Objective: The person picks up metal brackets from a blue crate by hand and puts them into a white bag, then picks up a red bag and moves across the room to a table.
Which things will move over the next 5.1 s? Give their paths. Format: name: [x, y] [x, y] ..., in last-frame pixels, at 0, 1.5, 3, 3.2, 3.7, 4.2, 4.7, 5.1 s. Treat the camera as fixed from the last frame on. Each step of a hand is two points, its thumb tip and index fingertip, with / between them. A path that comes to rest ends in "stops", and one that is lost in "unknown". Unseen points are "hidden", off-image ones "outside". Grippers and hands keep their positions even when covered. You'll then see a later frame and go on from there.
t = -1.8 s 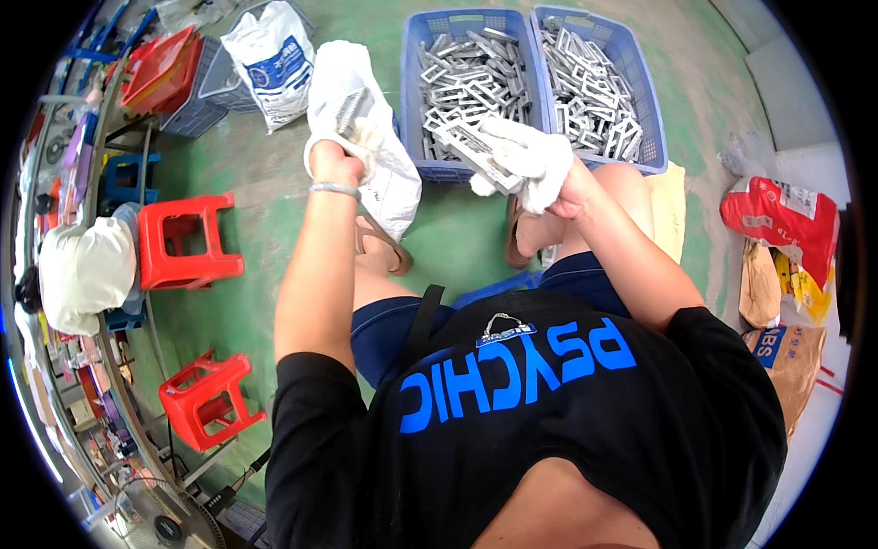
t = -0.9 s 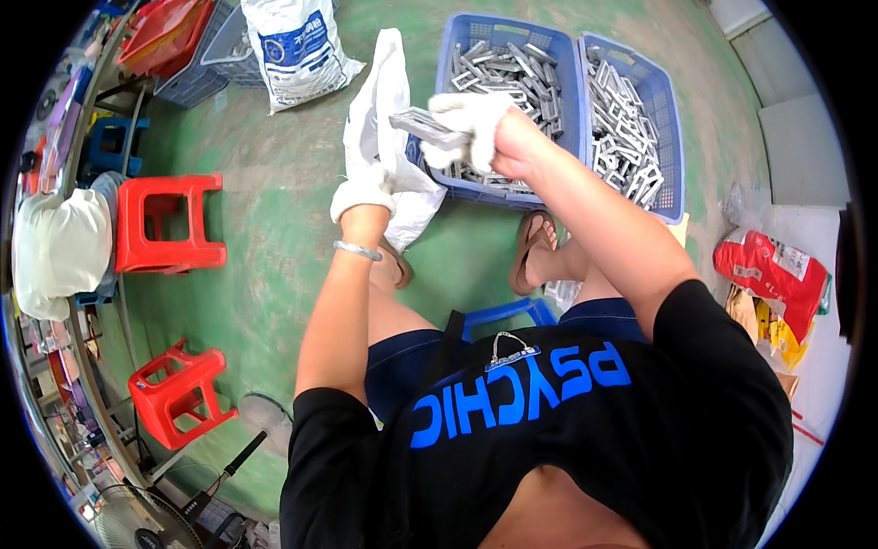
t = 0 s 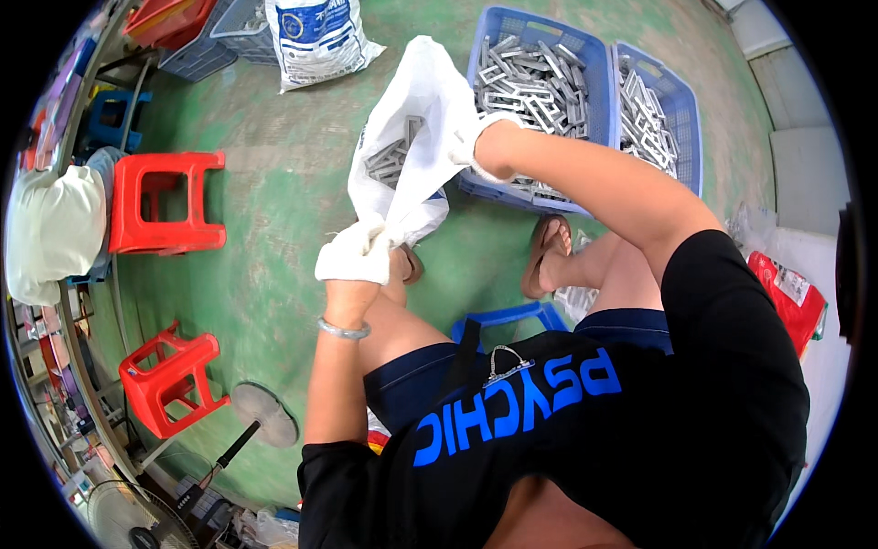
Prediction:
white woven bag: [407, 144] [373, 156] [404, 131] stops
bunch of metal brackets: hidden hidden hidden hidden [552, 118] [617, 127] [643, 222] [629, 259]
metal bracket: hidden hidden hidden hidden hidden [595, 92] [617, 190] [538, 154]
metal bracket: hidden hidden hidden hidden hidden [603, 143] [616, 261] [600, 281]
left hand: [391, 234]/[385, 221] [266, 153]/[266, 162] [517, 202]/[499, 195] [515, 203]/[499, 198] [523, 203]/[508, 200] [522, 174]/[505, 166] [593, 183]/[596, 123] [485, 133]/[491, 139]
right hand: [476, 163]/[464, 157] [442, 126]/[414, 113] [541, 129]/[557, 115] [543, 129]/[555, 120] [562, 134]/[567, 132] [625, 143]/[600, 117] [647, 259]/[617, 215] [639, 266]/[607, 220]

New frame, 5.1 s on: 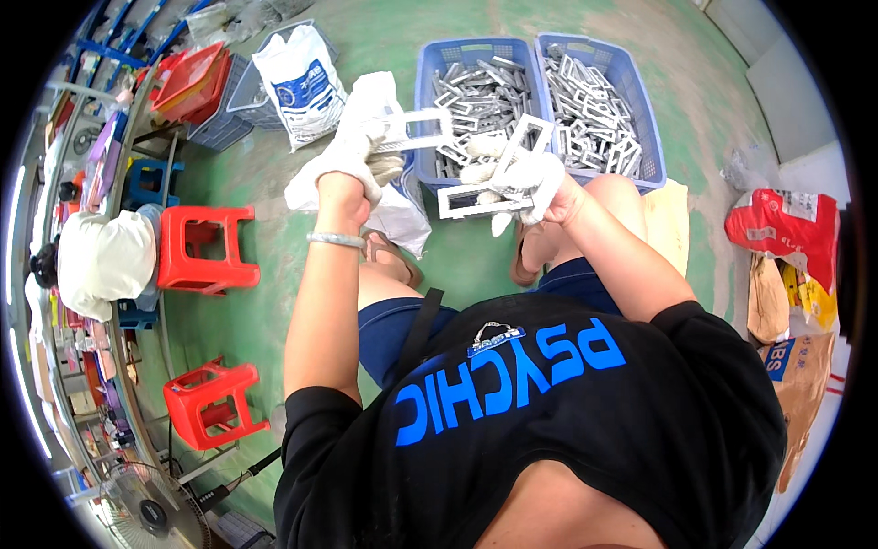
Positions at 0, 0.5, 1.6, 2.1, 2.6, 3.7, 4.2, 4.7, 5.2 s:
bunch of metal brackets: [503, 176] [505, 170] [528, 119] [461, 128] [417, 175] hidden hidden hidden hidden
metal bracket: [483, 200] [485, 192] [394, 152] hidden hidden hidden hidden hidden hidden
left hand: [367, 129]/[377, 132] [329, 143]/[337, 141] [366, 149]/[384, 153] [330, 157]/[338, 160] [395, 170]/[397, 150] [366, 144]/[360, 141] [452, 186]/[443, 180] [451, 187]/[440, 184] [453, 190]/[445, 189]
right hand: [508, 176]/[475, 154] [504, 170]/[480, 156] [502, 141]/[475, 136] [446, 176]/[444, 168] [435, 176]/[416, 168] [507, 155]/[509, 155] [448, 167]/[457, 147] [449, 163]/[452, 148] [457, 168]/[465, 161]

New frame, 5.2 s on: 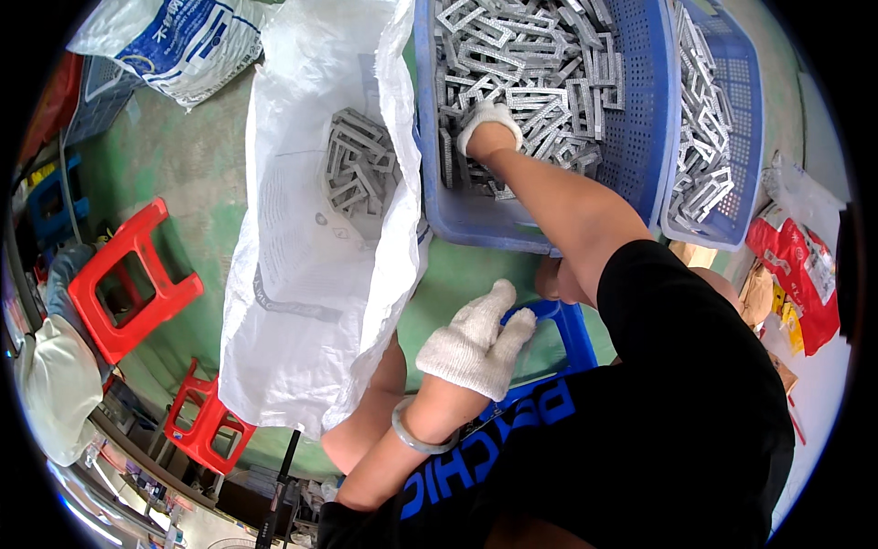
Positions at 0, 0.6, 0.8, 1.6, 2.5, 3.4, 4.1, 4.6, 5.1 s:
bunch of metal brackets: hidden hidden hidden [555, 197] [634, 449] [651, 511] [630, 518] [628, 508] [652, 429]
metal bracket: hidden hidden hidden [545, 200] [542, 441] hidden hidden hidden hidden
metal bracket: hidden hidden hidden hidden hidden hidden [610, 535] [604, 531] [252, 245]
left hand: [526, 320]/[502, 293] [520, 325]/[493, 297] [519, 326]/[491, 297] [524, 299]/[493, 251] [497, 463]/[497, 443] [634, 531]/[623, 488] [579, 527]/[558, 529] [561, 533]/outside [226, 261]/[223, 247]
right hand: [468, 128]/[478, 110] [460, 114]/[469, 91] [463, 113]/[471, 93] [583, 173]/[592, 119] [660, 459]/[685, 410] [704, 513]/[699, 506] [690, 525]/[701, 512] [701, 506]/[692, 505] [720, 406]/[706, 404]

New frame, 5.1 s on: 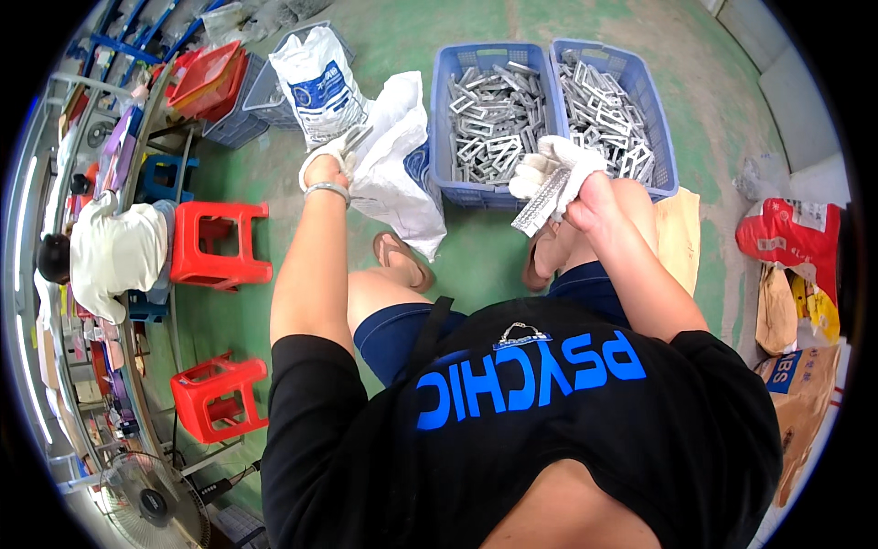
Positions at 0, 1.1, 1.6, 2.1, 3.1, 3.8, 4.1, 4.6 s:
bunch of metal brackets: [542, 200] [470, 165] hidden hidden hidden hidden hidden hidden
bunch of metal brackets: hidden hidden hidden hidden hidden [494, 141] [472, 144] [487, 173]
left hand: [343, 139]/[343, 138] [446, 198]/[451, 184] [364, 150]/[353, 155] [424, 161]/[417, 159] [476, 195]/[465, 196] [476, 177]/[458, 178] [497, 182]/[451, 151] [461, 208]/[455, 168]
right hand: [556, 143]/[541, 144] [518, 119]/[495, 118] [511, 175]/[514, 172] [532, 168]/[531, 165] [517, 163]/[514, 156] [505, 158]/[502, 156] [472, 152]/[465, 153] [493, 179]/[477, 180]

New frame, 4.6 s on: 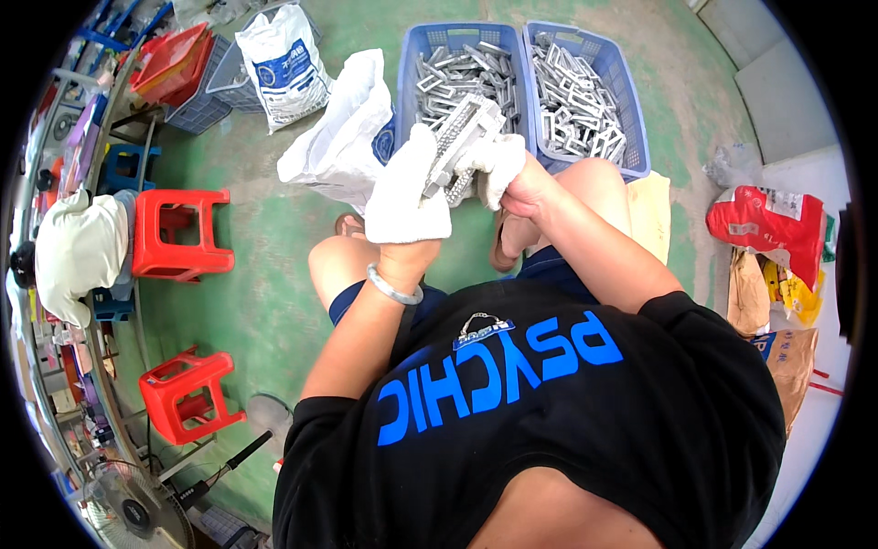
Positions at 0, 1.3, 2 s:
bunch of metal brackets: [462, 141] [511, 168] [494, 147]
metal bracket: hidden [410, 165] [446, 171]
left hand: [433, 178]/[428, 135] [410, 183]/[410, 177] [480, 193]/[481, 182]
right hand: [468, 148]/[451, 149] [513, 173]/[495, 167] [492, 188]/[479, 172]

